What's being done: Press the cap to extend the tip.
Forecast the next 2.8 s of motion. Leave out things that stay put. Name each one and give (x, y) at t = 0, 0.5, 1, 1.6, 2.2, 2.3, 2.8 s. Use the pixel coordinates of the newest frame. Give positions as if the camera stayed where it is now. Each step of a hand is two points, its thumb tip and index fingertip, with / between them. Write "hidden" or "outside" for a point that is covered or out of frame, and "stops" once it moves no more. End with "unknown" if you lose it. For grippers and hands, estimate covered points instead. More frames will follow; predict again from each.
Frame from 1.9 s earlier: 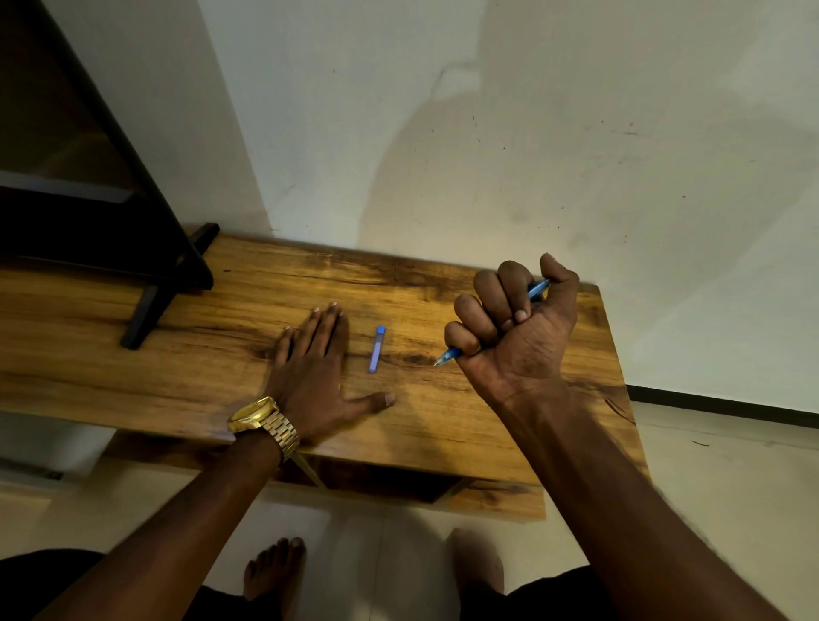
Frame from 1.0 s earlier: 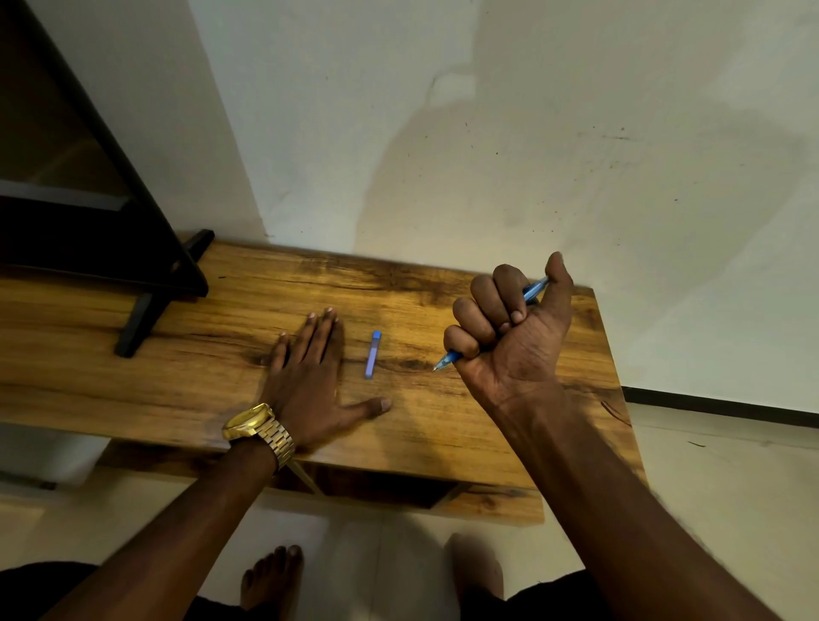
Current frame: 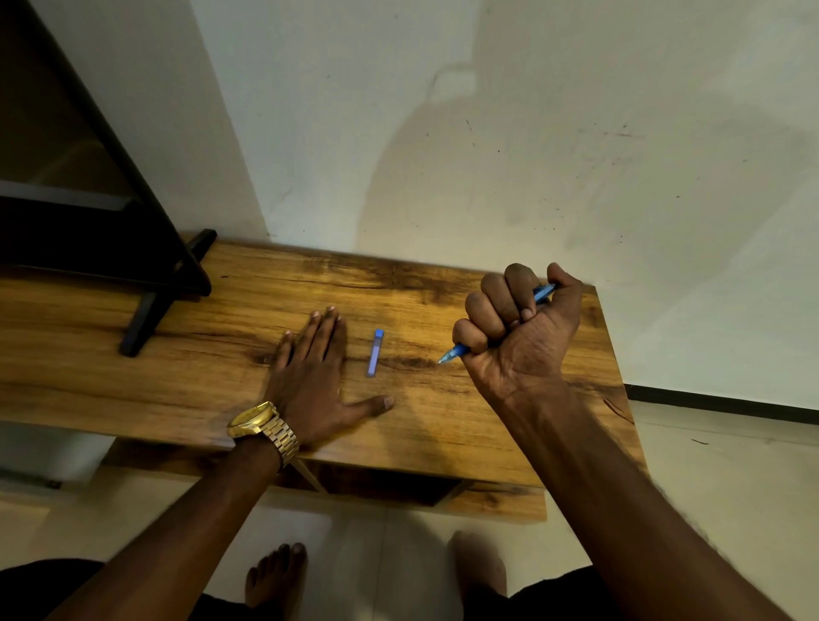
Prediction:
blue mechanical pencil: (499, 323) (502, 321) (502, 322) (506, 320) (509, 318) (511, 319) (517, 317)
right hand: (539, 264)/(525, 316) (546, 262)/(524, 315) (543, 268)/(527, 315) (553, 267)/(531, 315) (557, 267)/(537, 314) (558, 270)/(541, 314) (562, 270)/(547, 313)

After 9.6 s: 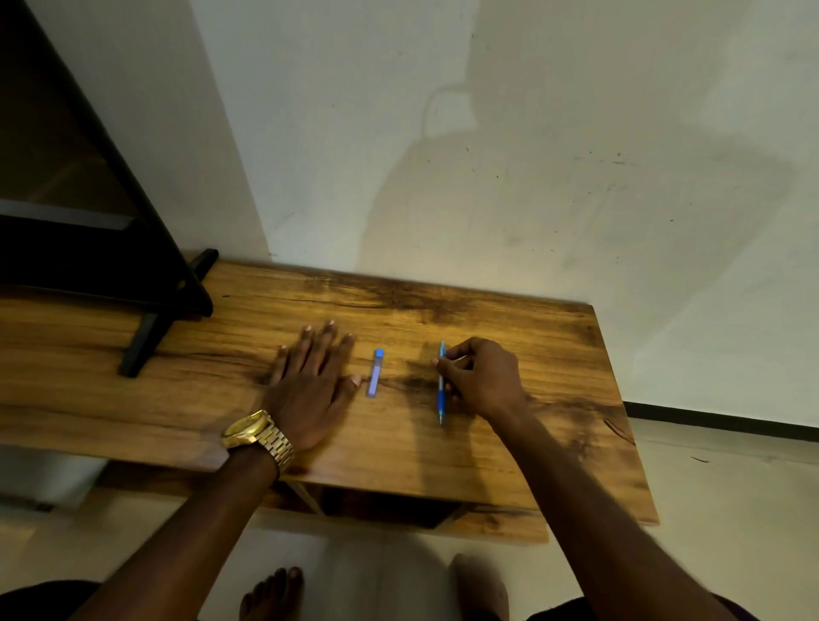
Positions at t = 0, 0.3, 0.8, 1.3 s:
blue mechanical pencil: (442, 383) (432, 394) (424, 387) (424, 387)
right hand: (437, 361)/(447, 361) (439, 351)/(447, 362) (455, 381)/(477, 341) (457, 373)/(484, 335)

